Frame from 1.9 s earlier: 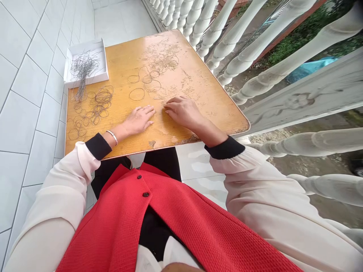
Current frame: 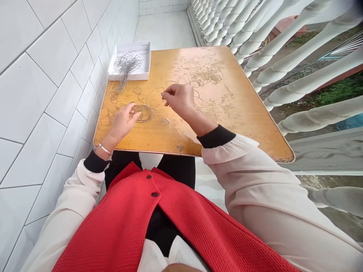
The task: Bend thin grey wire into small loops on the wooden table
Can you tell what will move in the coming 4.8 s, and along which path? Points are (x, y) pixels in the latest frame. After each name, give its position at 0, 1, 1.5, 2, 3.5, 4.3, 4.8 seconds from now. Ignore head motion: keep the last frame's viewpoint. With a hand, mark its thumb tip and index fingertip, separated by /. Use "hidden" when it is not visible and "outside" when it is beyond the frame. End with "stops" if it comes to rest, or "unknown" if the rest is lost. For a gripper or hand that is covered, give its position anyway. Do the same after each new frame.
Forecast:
thin grey wire piece: (154, 92) (159, 81) (168, 69) (161, 80) (172, 99) (167, 97) (131, 96)
left hand: (139, 114)/(139, 107) (146, 88)/(148, 93) (135, 81)/(138, 78) (160, 105)/(163, 102) (136, 108)/(136, 107) (157, 97)/(159, 103) (125, 102)/(125, 105)
right hand: (160, 94)/(164, 98) (168, 89)/(172, 94) (169, 74)/(171, 76) (165, 88)/(168, 90) (175, 101)/(177, 104) (170, 107)/(177, 112) (146, 79)/(142, 80)

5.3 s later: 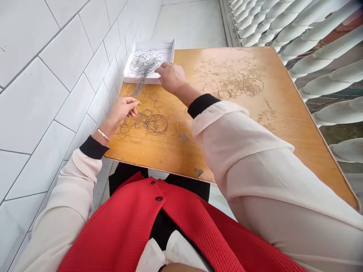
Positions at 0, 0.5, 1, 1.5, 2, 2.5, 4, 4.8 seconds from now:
thin grey wire piece: (145, 100) (159, 99) (191, 115) (193, 116) (196, 123) (199, 126) (181, 97) (179, 98)
left hand: (138, 104)/(140, 107) (148, 99)/(152, 101) (178, 113)/(181, 123) (177, 111)/(181, 117) (176, 121)/(183, 125) (188, 127)/(187, 136) (174, 94)/(171, 92) (168, 84)/(170, 86)
right hand: (158, 75)/(158, 78) (166, 98)/(165, 108) (198, 110)/(193, 119) (196, 126)/(195, 127) (199, 133)/(194, 135) (195, 136)/(195, 135) (187, 102)/(191, 95) (190, 96)/(186, 96)

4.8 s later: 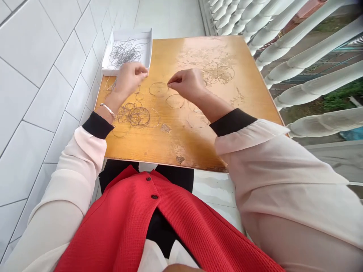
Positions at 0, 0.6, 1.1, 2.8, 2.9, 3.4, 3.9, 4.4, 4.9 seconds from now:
thin grey wire piece: hidden (139, 114) (162, 118) (173, 114) (176, 114) (167, 136) (182, 143) (173, 144) (173, 137)
tangle of coiled grey wire: (138, 116) (138, 116) (138, 116) (134, 120) (129, 118) stops
left hand: (146, 75)/(149, 77) (122, 108)/(124, 111) (155, 106)/(152, 95) (134, 117)/(137, 118) (135, 120)/(140, 114) (151, 105)/(159, 110) (158, 117)/(158, 124) (155, 117)/(156, 124) (157, 112)/(160, 118)
right hand: (170, 86)/(166, 87) (155, 110)/(154, 112) (165, 104)/(168, 109) (176, 106)/(175, 113) (178, 107)/(179, 114) (172, 122)/(174, 129) (204, 118)/(199, 113) (179, 117)/(176, 122) (176, 118)/(174, 119)

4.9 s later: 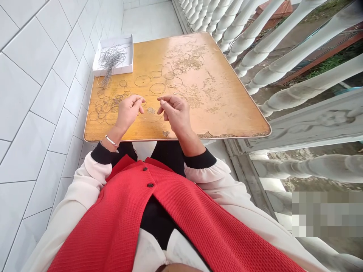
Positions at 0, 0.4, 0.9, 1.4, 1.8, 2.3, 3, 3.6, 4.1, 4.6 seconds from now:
thin grey wire piece: (151, 108) (153, 114) (152, 111) (150, 108) (150, 108) (176, 96) (193, 93) (194, 88) stops
thin grey wire piece: hidden hidden hidden hidden hidden hidden hidden (131, 91) (137, 72) (145, 100)
left hand: (142, 98)/(145, 103) (149, 103)/(149, 108) (145, 98)/(147, 105) (141, 100)/(146, 104) (140, 98)/(145, 103) (146, 97)/(148, 98) (147, 116)/(151, 115) (141, 126)/(145, 125) (138, 122)/(140, 120) (128, 88)/(134, 96)
right hand: (157, 99)/(156, 102) (155, 102)/(154, 105) (157, 104)/(158, 107) (158, 105)/(158, 107) (156, 107)/(156, 108) (180, 93)/(182, 97) (203, 93)/(206, 95) (134, 88)/(133, 89) (140, 73)/(141, 76) (154, 94)/(161, 101)

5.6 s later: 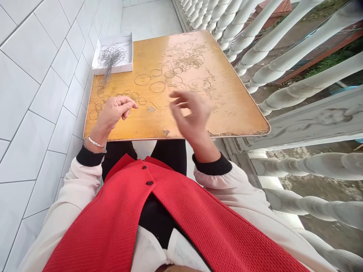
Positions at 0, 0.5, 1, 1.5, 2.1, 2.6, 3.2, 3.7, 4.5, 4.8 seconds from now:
thin grey wire piece: (145, 102) (148, 102) (151, 98) (156, 90) (153, 87) (155, 85) (153, 91) stops
left hand: (134, 104)/(136, 110) (137, 103)/(139, 109) (138, 105)/(140, 107) (148, 97)/(151, 102) (146, 87)/(147, 94) (145, 89)/(147, 97) (150, 92)/(142, 96) (151, 89)/(142, 100) (148, 91)/(147, 92) (145, 90)/(144, 92)
right hand: (173, 101)/(171, 93) (159, 104)/(155, 109) (166, 97)/(160, 104) (167, 87)/(160, 91) (164, 93)/(160, 98) (169, 89)/(165, 93) (159, 95)/(154, 97) (156, 94)/(151, 96) (157, 93)/(152, 94) (156, 96)/(150, 98)

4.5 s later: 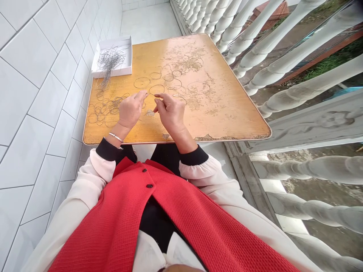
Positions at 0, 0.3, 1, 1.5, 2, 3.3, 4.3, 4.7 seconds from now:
left hand: (147, 95)/(146, 96) (144, 94)/(144, 95) (145, 93)/(144, 94) (143, 99)/(145, 107) (138, 96)/(143, 101) (150, 112)/(152, 109) (144, 103)/(146, 109) (146, 101)/(147, 109)
right hand: (156, 97)/(151, 98) (155, 100)/(150, 102) (156, 98)/(152, 99) (157, 93)/(155, 107) (164, 93)/(159, 109) (156, 99)/(157, 109) (152, 105)/(151, 110) (158, 107)/(158, 108)

